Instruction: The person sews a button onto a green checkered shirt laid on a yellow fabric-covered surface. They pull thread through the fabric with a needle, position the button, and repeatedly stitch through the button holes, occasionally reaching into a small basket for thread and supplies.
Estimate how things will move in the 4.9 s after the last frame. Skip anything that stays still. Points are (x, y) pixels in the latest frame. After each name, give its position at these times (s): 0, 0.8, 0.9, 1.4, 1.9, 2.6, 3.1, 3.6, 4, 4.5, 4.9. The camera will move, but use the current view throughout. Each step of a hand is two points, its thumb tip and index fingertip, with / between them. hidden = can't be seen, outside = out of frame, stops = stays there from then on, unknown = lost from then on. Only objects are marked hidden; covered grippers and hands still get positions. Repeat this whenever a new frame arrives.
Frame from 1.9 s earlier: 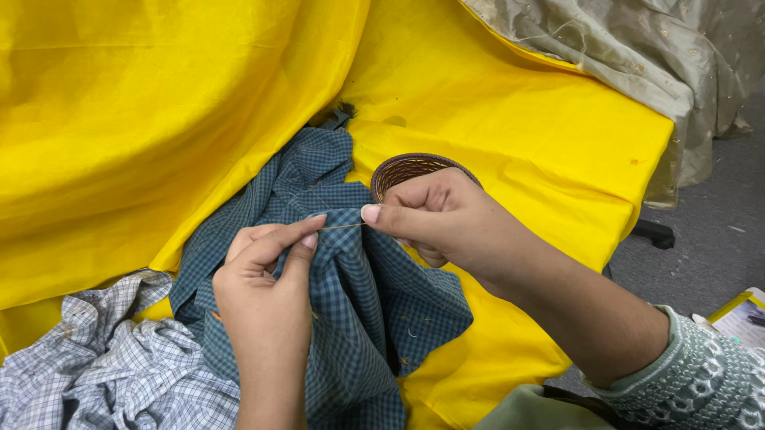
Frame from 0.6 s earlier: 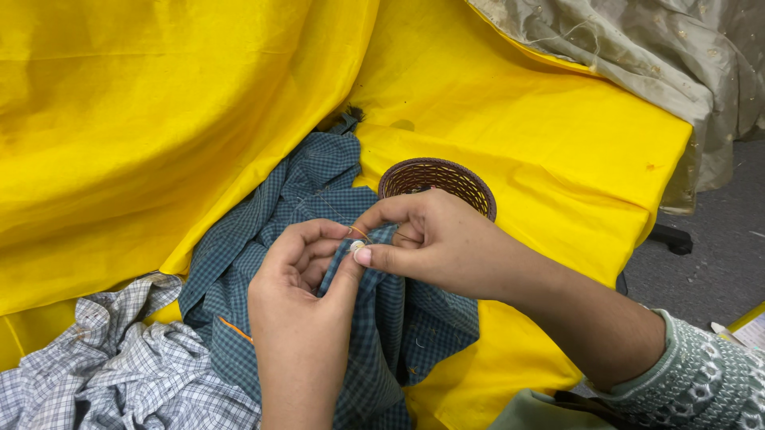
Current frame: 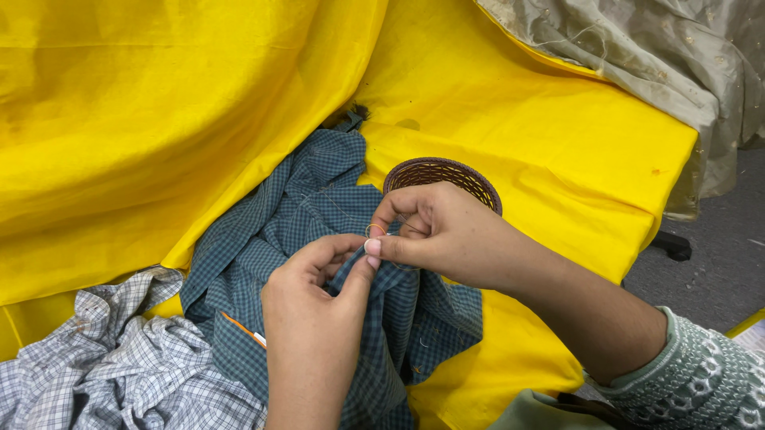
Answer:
green checkered shirt: (337, 281) (334, 284) (335, 282) (337, 284) (344, 281) (335, 285) (315, 308) (299, 325) (302, 341) (294, 341) (314, 321)
small white button: (372, 246) (380, 246) (382, 245) (377, 252) (389, 265) (385, 265) (392, 235) (406, 215) (395, 231) (344, 279) (349, 289)
orange thread with needle: (378, 231) (383, 228) (385, 225) (373, 235) (382, 251) (362, 267) (310, 270) (301, 270) (311, 269) (329, 266) (353, 262)
left hand: (374, 253)/(365, 242) (378, 254)/(365, 247) (382, 257)/(374, 247) (364, 271)/(384, 256) (375, 266)/(385, 270) (340, 257)/(358, 271) (247, 303)/(251, 300) (183, 339)/(175, 345) (152, 379)/(110, 363) (355, 299)/(341, 303) (347, 294)/(344, 287)
right hand: (372, 253)/(382, 252) (381, 250)/(387, 247) (383, 246)/(388, 247) (376, 254)/(382, 254) (390, 267)/(393, 263) (385, 267)/(389, 268) (397, 216)/(395, 238) (417, 205)/(417, 228) (400, 216)/(428, 245) (342, 282)/(348, 287) (345, 294)/(358, 292)

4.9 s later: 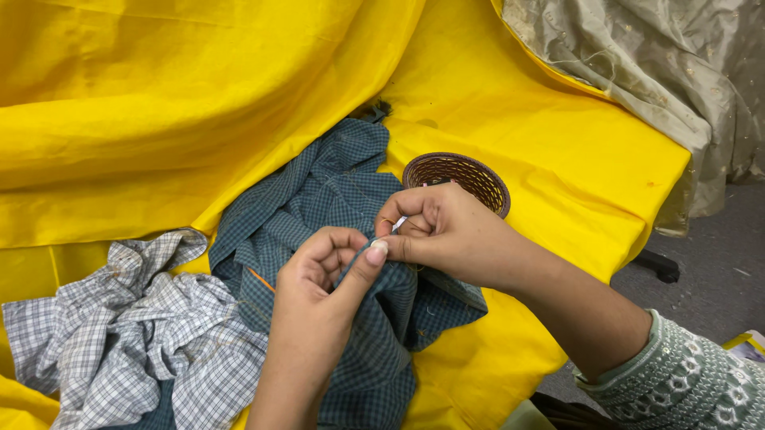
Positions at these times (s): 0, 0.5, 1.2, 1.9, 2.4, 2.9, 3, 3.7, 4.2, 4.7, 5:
green checkered shirt: (347, 272) (347, 258) (352, 254) (345, 256) (348, 255) (353, 256) (352, 256) (357, 245) (353, 247) (344, 253) (344, 256)
small white button: (379, 246) (367, 245) (377, 241) (348, 234) (340, 231) (338, 236) (345, 237) (391, 236) (342, 227) (327, 234) (333, 238)
orange thread with needle: (385, 222) (389, 215) (388, 228) (366, 238) (353, 244) (372, 214) (374, 221) (387, 234) (370, 225) (368, 239) (366, 242)
left hand: (378, 250)/(373, 247) (369, 245)/(371, 233) (370, 246)/(378, 244) (340, 235)/(333, 237) (337, 233)/(327, 237) (333, 233)/(323, 236) (338, 238)/(329, 239) (383, 235)/(378, 232) (335, 224)/(328, 225) (321, 232)/(312, 233) (328, 235)/(320, 237)
right hand: (377, 248)/(387, 249) (377, 242)/(397, 237) (380, 239)/(391, 251) (387, 226)/(392, 250) (385, 237)/(390, 259) (402, 188)/(399, 202) (403, 189)/(395, 185) (396, 224)/(395, 244) (406, 229)/(406, 227) (413, 222)/(411, 206) (429, 211)/(413, 203)

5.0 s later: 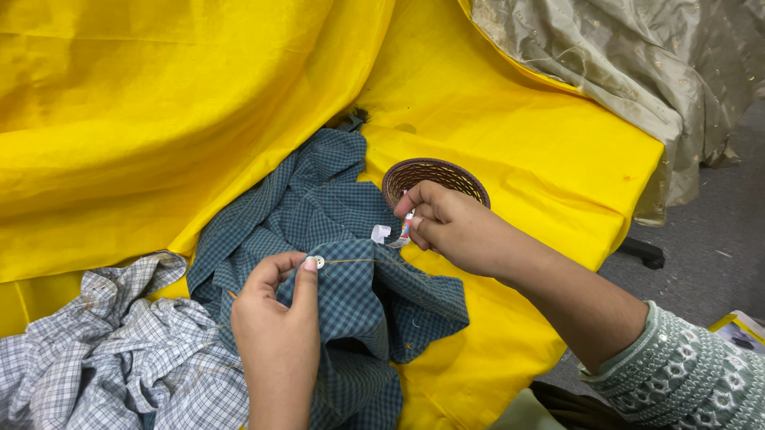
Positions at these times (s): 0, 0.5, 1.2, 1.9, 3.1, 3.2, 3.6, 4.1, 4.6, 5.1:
green checkered shirt: (330, 279) (337, 279) (343, 273) (339, 281) (336, 263) (339, 262) (351, 263) (350, 268) stops
small white button: (317, 262) (342, 295) (368, 298) (384, 284) (378, 266) (377, 263) hidden hidden hidden hidden
orange thread with needle: (353, 260) (383, 265) (411, 283) (418, 247) (262, 343) (262, 343) (262, 343) (262, 343) (262, 343) hidden
small metal cutter blade: hidden hidden hidden hidden hidden hidden (434, 187) (394, 221) (392, 213) (381, 209)
left hand: (311, 259)/(303, 260) (334, 294)/(326, 297) (364, 294)/(378, 297) (374, 286)/(385, 286) (377, 265)/(380, 268) (375, 265)/(376, 269) (369, 252)/(364, 254) (391, 262)/(388, 262) (387, 268)/(385, 262) (380, 269)/(376, 267)
right hand: (417, 225)/(400, 217) (412, 195)/(419, 197) (426, 183)/(431, 189) (468, 172)/(471, 179) (448, 212)/(452, 205) (446, 217)/(453, 205) (430, 186)/(445, 184) (393, 214)/(390, 228) (394, 210)/(387, 227) (383, 202)/(385, 221)

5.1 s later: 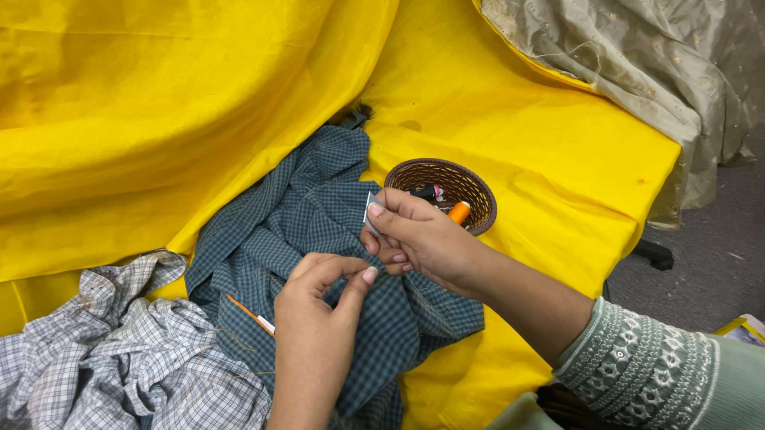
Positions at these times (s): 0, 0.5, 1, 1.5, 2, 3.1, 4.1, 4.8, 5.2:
green checkered shirt: (335, 275) (338, 275) (339, 274) (337, 275) (337, 275) (336, 272) (328, 293) (318, 297) (310, 301)
small white button: hidden hidden (366, 274) (366, 276) (362, 280) hidden (339, 210) (319, 217) hidden
small metal cutter blade: (372, 213) (356, 234) (365, 242) hidden hidden hidden (373, 161) (329, 174) (349, 170)
left hand: (369, 275)/(366, 272) (380, 276)/(369, 272) (380, 279)/(366, 261) (373, 279)/(361, 264) (371, 284)/(357, 266) (359, 262)/(354, 265) (347, 214)/(324, 187) (331, 223)/(288, 193) (275, 216)/(264, 223)
right hand: (374, 205)/(376, 224) (359, 249)/(379, 243) (370, 257)/(391, 253) (366, 277)/(391, 263) (369, 271)/(394, 260) (368, 261)/(398, 256) (377, 152)/(379, 170) (331, 169)/(334, 189) (345, 163)/(355, 178)

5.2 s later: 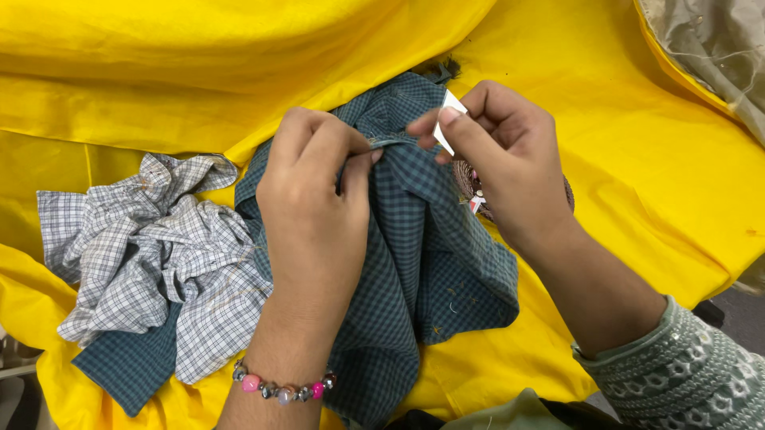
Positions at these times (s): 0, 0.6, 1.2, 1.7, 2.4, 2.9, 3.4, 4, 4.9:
orange thread with needle: hidden (384, 159) (403, 160) (387, 157) (411, 142) (415, 139) (388, 213) (386, 209) (438, 168)
small metal cutter blade: (448, 121) (400, 134) (418, 129) (395, 138) hidden hidden (423, 168) hidden hidden
left hand: (364, 148)/(355, 151) (382, 167)/(371, 174) (388, 175)/(378, 169) (382, 170)/(367, 168) (369, 187)/(348, 188) (354, 208)/(344, 200) (404, 265)/(397, 253) (382, 252)/(372, 247) (358, 166)/(352, 163)
right hand: (448, 111)/(450, 131) (409, 146)/(392, 148) (419, 139)/(419, 144) (408, 157)/(400, 154) (463, 82)/(465, 90) (480, 60)/(479, 58) (420, 168)/(412, 167) (411, 200)/(407, 188) outside

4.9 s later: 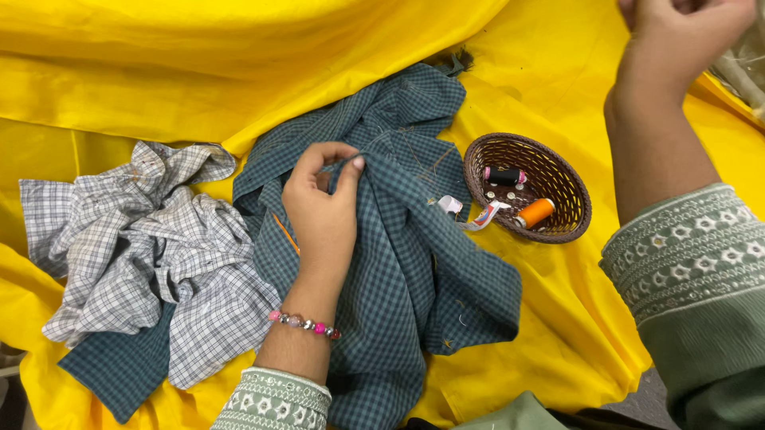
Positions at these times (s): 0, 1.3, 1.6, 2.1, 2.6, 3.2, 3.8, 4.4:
green checkered shirt: (377, 236) (367, 237) (366, 237) (368, 238) (371, 243) (356, 248) (355, 252) (361, 255)
orange thread with needle: (440, 161) (421, 210) (412, 219) (412, 219) (418, 219) (438, 180) (514, 177) (513, 173)
small metal cutter blade: hidden (439, 211) (411, 253) (412, 266) (421, 263) hidden hidden hidden
left hand: (358, 162)/(351, 158) (387, 224)/(385, 223) (391, 257)/(391, 254) (389, 267)/(393, 260) (386, 258)/(388, 244) (436, 204)/(435, 205) (419, 222)/(416, 212) (454, 254)/(454, 240)
right hand: outside (448, 199)/(444, 198) (413, 245)/(412, 245) (414, 260)/(416, 252) (456, 205)/(444, 186) (496, 111)/(488, 119) (592, 113)/(580, 119) (540, 183)/(544, 170)

